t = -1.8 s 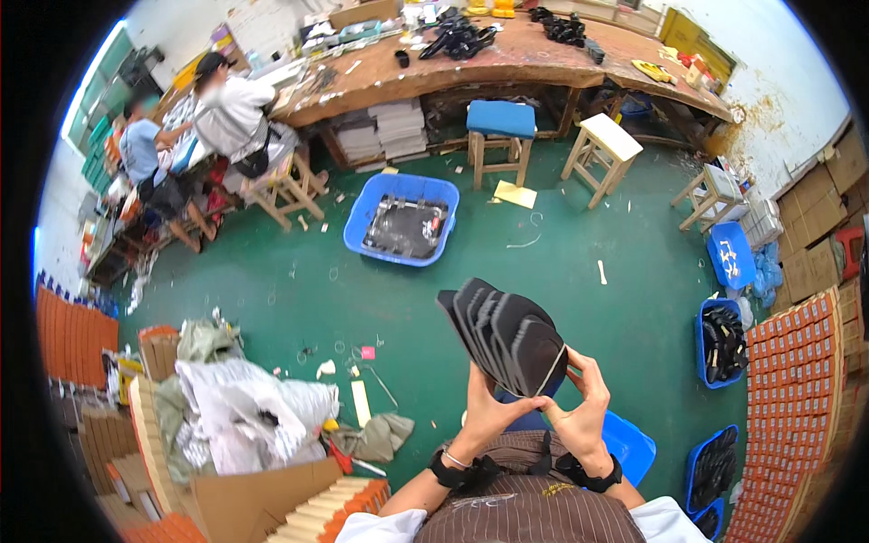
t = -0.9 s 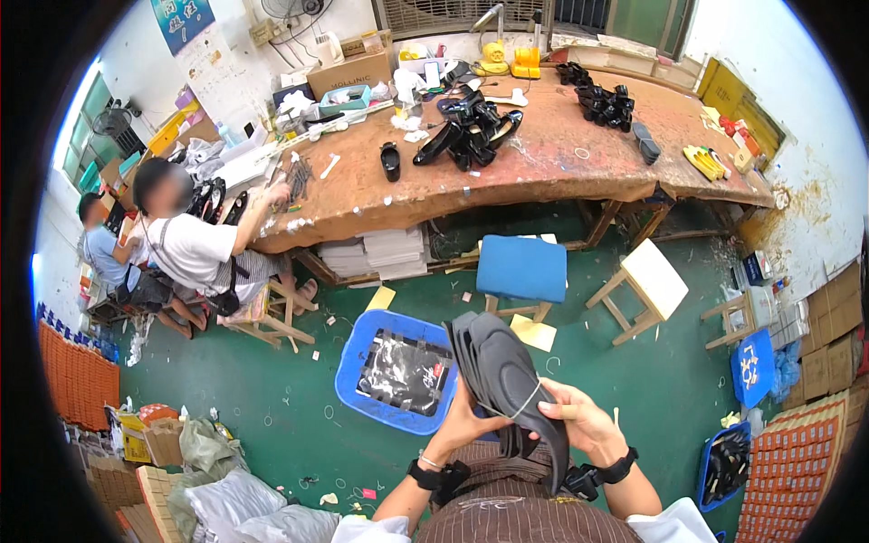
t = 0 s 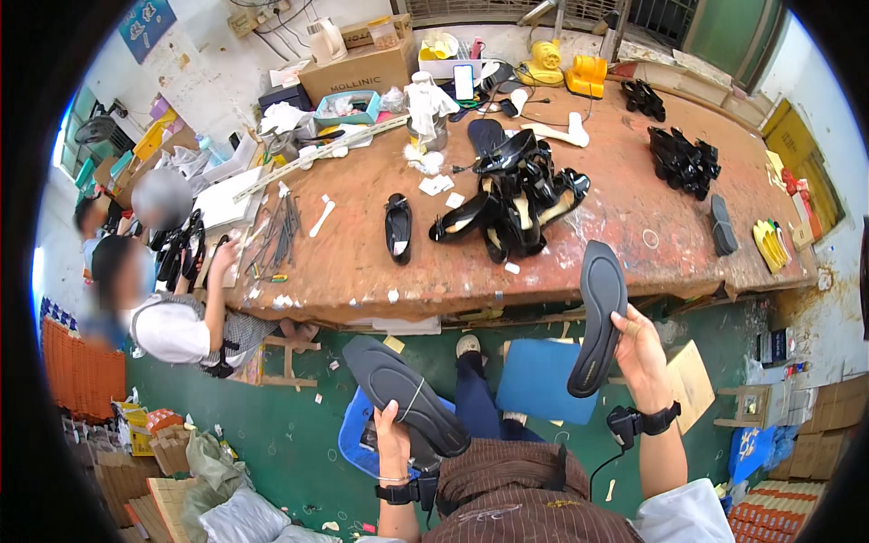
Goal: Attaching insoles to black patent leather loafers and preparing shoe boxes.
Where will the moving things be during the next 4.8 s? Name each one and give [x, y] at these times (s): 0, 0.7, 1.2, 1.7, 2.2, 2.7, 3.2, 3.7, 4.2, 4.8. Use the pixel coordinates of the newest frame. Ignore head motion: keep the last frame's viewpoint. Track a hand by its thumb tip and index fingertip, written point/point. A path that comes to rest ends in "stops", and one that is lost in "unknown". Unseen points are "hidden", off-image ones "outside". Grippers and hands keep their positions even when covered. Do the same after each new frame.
stack of black insoles: [405, 396] [402, 296] [416, 243] [470, 222] [480, 215] [585, 259] [609, 276] [643, 243] [637, 243] [622, 224]
black insole: [597, 319] [516, 126] [485, 135] stops
rubber band: [413, 398] [393, 266] [403, 211] [471, 179] [639, 208] [635, 234] hidden hidden hidden hidden
black patent loafer: hidden hidden hidden hidden hidden [522, 223] [522, 223] [522, 223] [510, 220] [496, 214]
left hand: [388, 403]/[387, 384] [384, 286]/[388, 287] [393, 238]/[406, 242] [459, 224]/[471, 228] [476, 206]/[479, 194] [591, 258]/[560, 230] [414, 260]/[398, 250] [442, 259]/[416, 245] [517, 236]/[487, 212] [457, 257]/[445, 235]
right hand: [614, 315]/[606, 301] [511, 106]/[513, 105] [429, 186]/[430, 176] [501, 210]/[502, 203] [633, 224]/[629, 217] [614, 281]/[597, 261] [619, 278]/[616, 272] [660, 229]/[653, 227] [649, 229]/[641, 229] [639, 231]/[641, 206]

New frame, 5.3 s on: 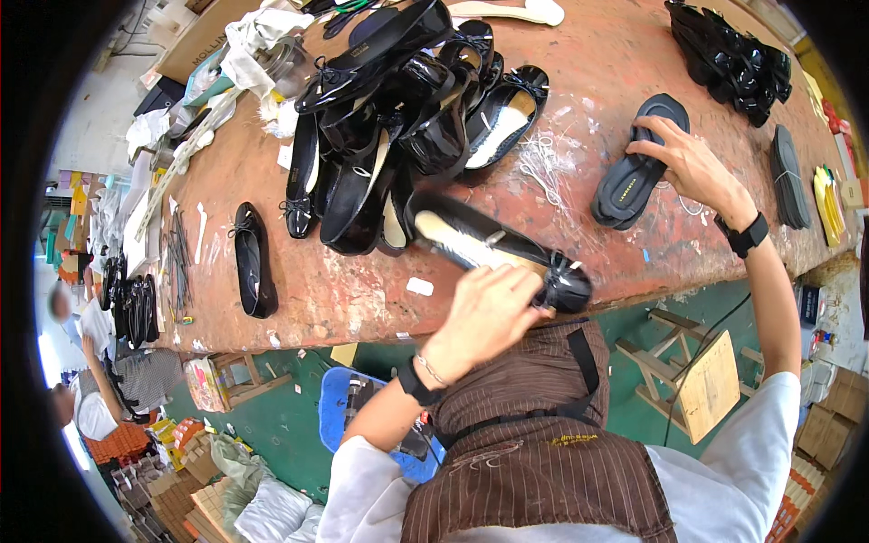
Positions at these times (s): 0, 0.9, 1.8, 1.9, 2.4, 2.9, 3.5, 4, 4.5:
stack of black insoles: [638, 163] [607, 150] stops
black patent loafer: [497, 250] [480, 251] [446, 281] [448, 285] [456, 283] [469, 273] [498, 255] [500, 245] [507, 242]
black insole: hidden [618, 147] [533, 261] [519, 260] [492, 280] [497, 271] [501, 262] stops
left hand: [545, 314]/[536, 285] [448, 305]/[426, 260] [451, 318]/[364, 271] [455, 322]/[365, 273] [458, 334]/[368, 281] [424, 308]/[415, 283] [513, 341]/[507, 311] [518, 341]/[514, 306] [519, 341]/[516, 314]
right hand: [673, 173]/[641, 146] [654, 147]/[649, 125] [512, 290]/[490, 255] [491, 292]/[472, 276] [459, 311]/[441, 299] [445, 322]/[423, 315] [493, 228]/[498, 195] [507, 260]/[499, 236] [517, 251]/[517, 205]

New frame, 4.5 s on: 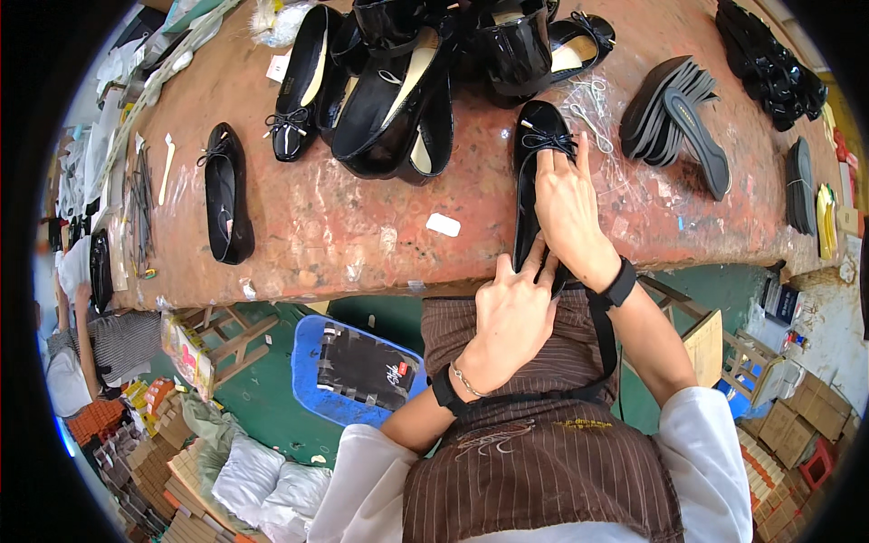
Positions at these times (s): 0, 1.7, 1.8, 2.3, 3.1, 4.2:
black patent loafer: [543, 187] [272, 237] stops
black insole: [535, 210] [269, 253] stops
black patent loafer: [387, 102] [395, 147] [395, 162] [453, 244] [456, 226] [512, 209]
black insole: [698, 143] [724, 244] [722, 243] [711, 241] [484, 227] [514, 229]
left hand: [548, 299]/[548, 269] [294, 240]/[333, 206] [301, 261]/[340, 225] [375, 334]/[385, 307] [458, 306]/[338, 233] [529, 303]/[522, 274]
right hand: [549, 199]/[551, 150] [777, 204]/[733, 172] [774, 202]/[725, 173] [753, 215]/[710, 191] [445, 274]/[423, 258] [527, 209]/[539, 174]

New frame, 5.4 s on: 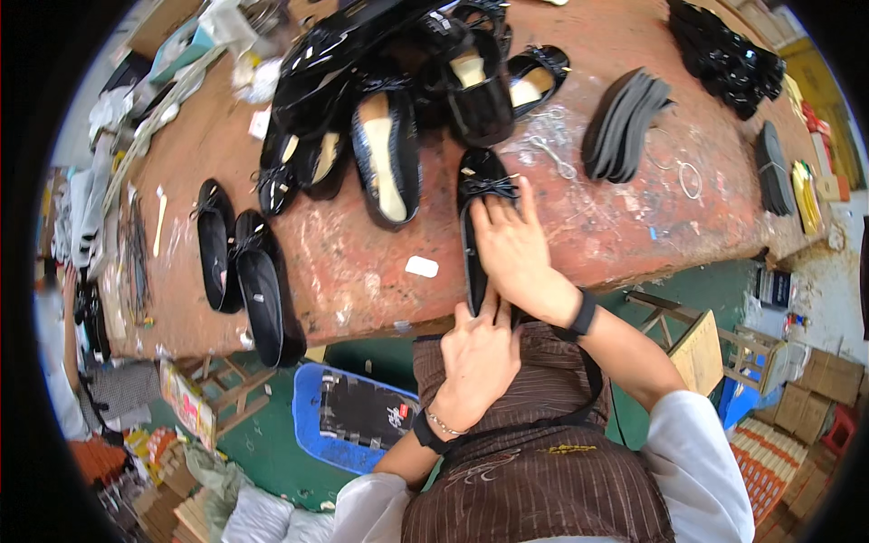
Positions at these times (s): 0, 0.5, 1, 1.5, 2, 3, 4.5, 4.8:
stack of black insoles: [623, 125] [623, 125] [627, 138] [655, 154] [624, 124] stops
black patent loafer: [487, 231] [486, 240] [255, 272] [262, 276] stops
black insole: [485, 251] [486, 261] [251, 287] [262, 293] stops
black patent loafer: [475, 84] [475, 84] [475, 84] [475, 84] [458, 101] [505, 204] [465, 271] [459, 271]
black insole: hidden hidden [626, 132] [664, 157] [753, 90] [652, 280] [481, 264] [470, 268]
left hand: [514, 333]/[504, 313] [496, 347]/[490, 319] [282, 350]/[267, 346] [446, 207]/[413, 130] [407, 137]/[392, 135] [397, 250]/[446, 233] [436, 324]/[391, 263] [404, 300]/[393, 288]
right hand: [484, 240]/[482, 204] [496, 242]/[474, 230] [644, 157]/[621, 127] [672, 176]/[681, 149] [753, 82]/[756, 69] [687, 225]/[639, 223] [440, 315]/[416, 310] [480, 299]/[457, 286]

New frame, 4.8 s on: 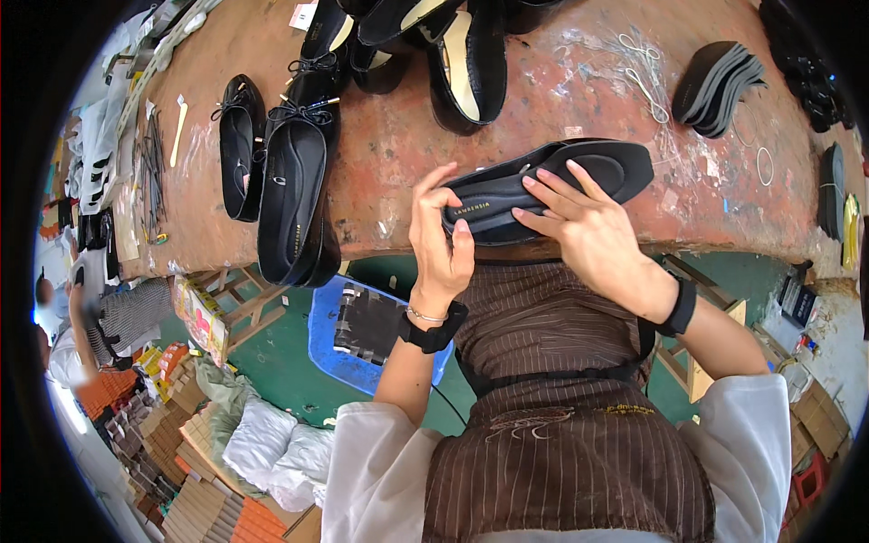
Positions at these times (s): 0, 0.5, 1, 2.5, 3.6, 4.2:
stack of black insoles: [716, 88] [716, 88] [716, 88] [716, 88] [726, 114] [734, 115]
black patent loafer: [532, 194] [585, 168] [583, 159] [562, 164] hidden [274, 168]
black insole: [547, 193] [586, 184] [574, 179] [546, 187] hidden [269, 190]
black patent loafer: [407, 16] [407, 16] [407, 16] [407, 16] [407, 16] [549, 166]
left hand: [468, 216]/[456, 201] [589, 273]/[585, 233] [586, 280]/[583, 232] [576, 275]/[568, 248] [421, 131]/[371, 80] [503, 233]/[508, 230]
right hand: [550, 230]/[526, 211] [603, 172]/[606, 150] [593, 173]/[593, 146] [582, 167]/[569, 150] [751, 124]/[756, 113] [747, 127]/[718, 103]

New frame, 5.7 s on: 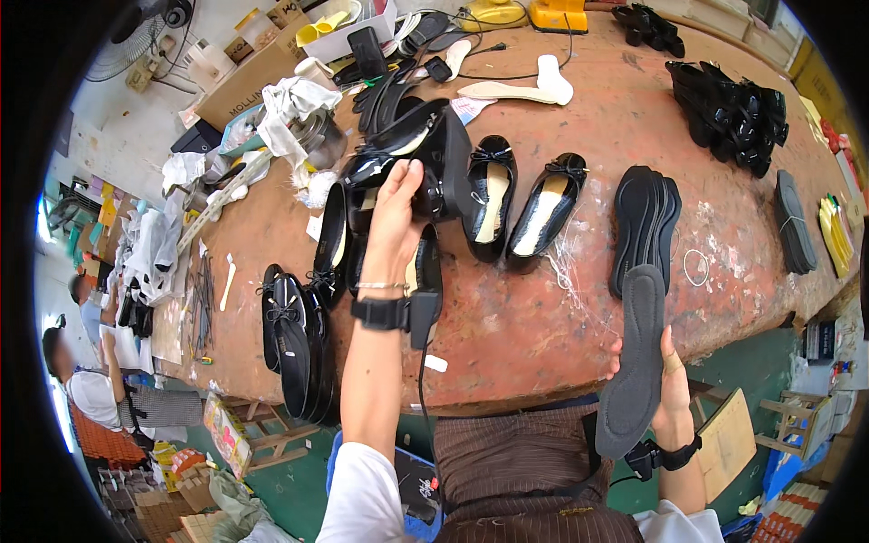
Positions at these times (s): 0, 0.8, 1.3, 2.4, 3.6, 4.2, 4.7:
black patent loafer: [407, 156] [447, 363] [431, 363] [447, 357] [476, 336] [472, 333] [289, 321]
black insole: [633, 360] [626, 352] [476, 348] [451, 357] [473, 353] [468, 352] [289, 348]
left hand: [409, 173]/[412, 176] [404, 398]/[409, 387] [429, 401]/[370, 349] [392, 380]/[389, 372] [506, 421]/[498, 395] [500, 424]/[494, 407] [328, 441]/[304, 429]
right hand: [667, 326]/[618, 334] [658, 324]/[615, 330] [449, 378]/[436, 367] [455, 386]/[438, 375] [480, 342]/[469, 309] [461, 334]/[461, 315] [619, 241]/[641, 217]

